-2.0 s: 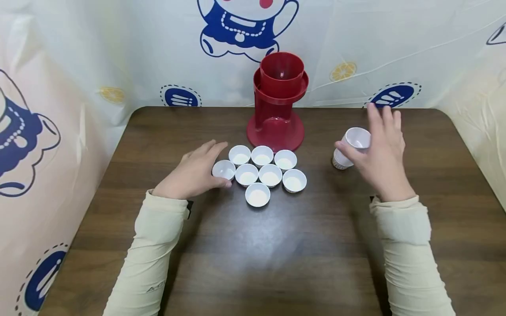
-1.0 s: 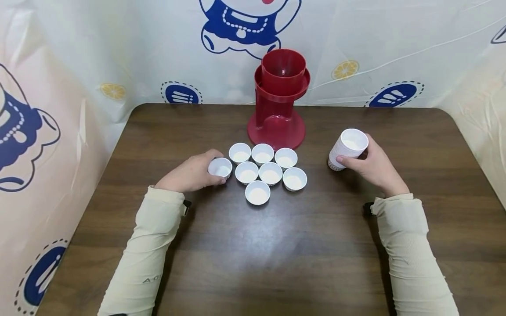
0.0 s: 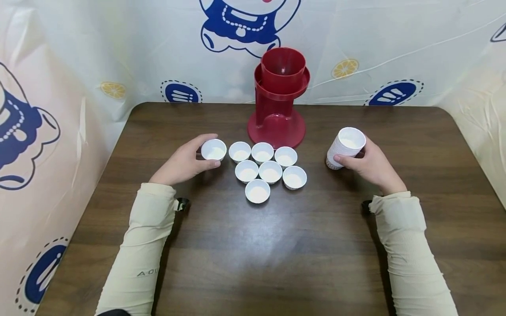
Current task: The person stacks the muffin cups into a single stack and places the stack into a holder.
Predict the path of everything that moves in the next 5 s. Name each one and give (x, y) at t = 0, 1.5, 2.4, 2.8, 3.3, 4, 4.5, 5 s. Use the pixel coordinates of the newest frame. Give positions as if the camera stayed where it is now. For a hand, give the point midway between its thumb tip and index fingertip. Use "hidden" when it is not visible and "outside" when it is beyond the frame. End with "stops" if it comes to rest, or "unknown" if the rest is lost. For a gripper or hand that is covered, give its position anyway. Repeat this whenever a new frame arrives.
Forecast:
white muffin cup: (213, 151) (237, 141) (273, 136) (292, 132) (321, 129) (335, 130) (342, 131) (351, 131)
left hand: (210, 149) (232, 139) (267, 134) (286, 131) (315, 126) (329, 128) (337, 128) (346, 128)

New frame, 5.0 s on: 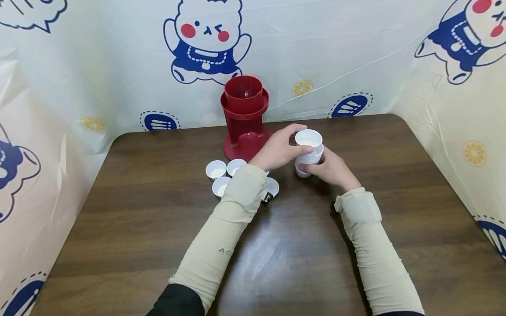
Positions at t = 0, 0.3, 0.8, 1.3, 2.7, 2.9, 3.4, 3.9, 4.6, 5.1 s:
white muffin cup: (234, 205) (234, 205) (234, 205) (234, 205) (234, 205) (236, 206) (239, 211) (238, 198) (251, 167) (267, 155)
left hand: (302, 138) (306, 138) (306, 146) (292, 156) (226, 209) (229, 209) (234, 213) (233, 199) (245, 167) (261, 153)

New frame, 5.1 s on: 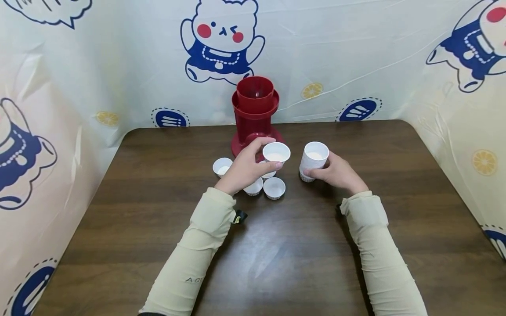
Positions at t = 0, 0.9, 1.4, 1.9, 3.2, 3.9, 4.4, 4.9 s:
white muffin cup: (276, 154) (302, 143) (317, 142) (317, 149) stops
white muffin cup: (230, 182) (230, 182) (230, 182) (230, 182) (230, 182) (230, 184) (228, 190) (229, 195)
left hand: (271, 152) (297, 141) (313, 140) (312, 148) (240, 167) (223, 185) (222, 189) (222, 196)

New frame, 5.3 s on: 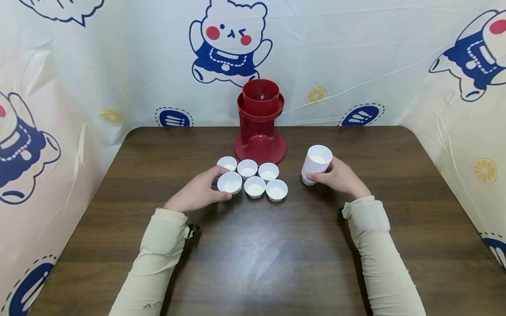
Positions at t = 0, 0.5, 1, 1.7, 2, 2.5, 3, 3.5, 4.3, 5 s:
white muffin cup: (229, 183) (242, 169) (260, 158) (287, 151) (301, 148) (313, 146) (321, 153) stops
left hand: (224, 185) (236, 170) (255, 158) (283, 148) (297, 145) (309, 144) (317, 150) (313, 155) (226, 157) (219, 165)

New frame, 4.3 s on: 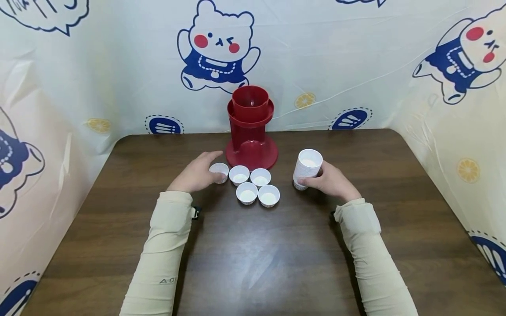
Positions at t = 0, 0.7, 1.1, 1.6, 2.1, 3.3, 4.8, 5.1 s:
white muffin cup: (219, 172) (217, 173) (212, 162) (223, 154) (247, 151) (305, 149) (311, 159) (311, 159)
left hand: (217, 163) (211, 171) (206, 161) (218, 153) (241, 150) (300, 148) (258, 176) (236, 192)

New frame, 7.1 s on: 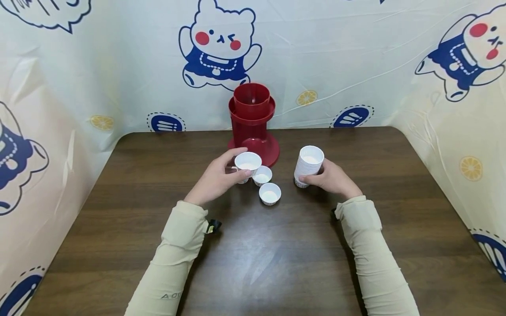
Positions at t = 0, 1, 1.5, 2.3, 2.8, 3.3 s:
white muffin cup: (247, 163) (296, 147) (307, 147) (312, 155) stops
left hand: (243, 160) (292, 144) (301, 144) (306, 153) (302, 156) (259, 158)

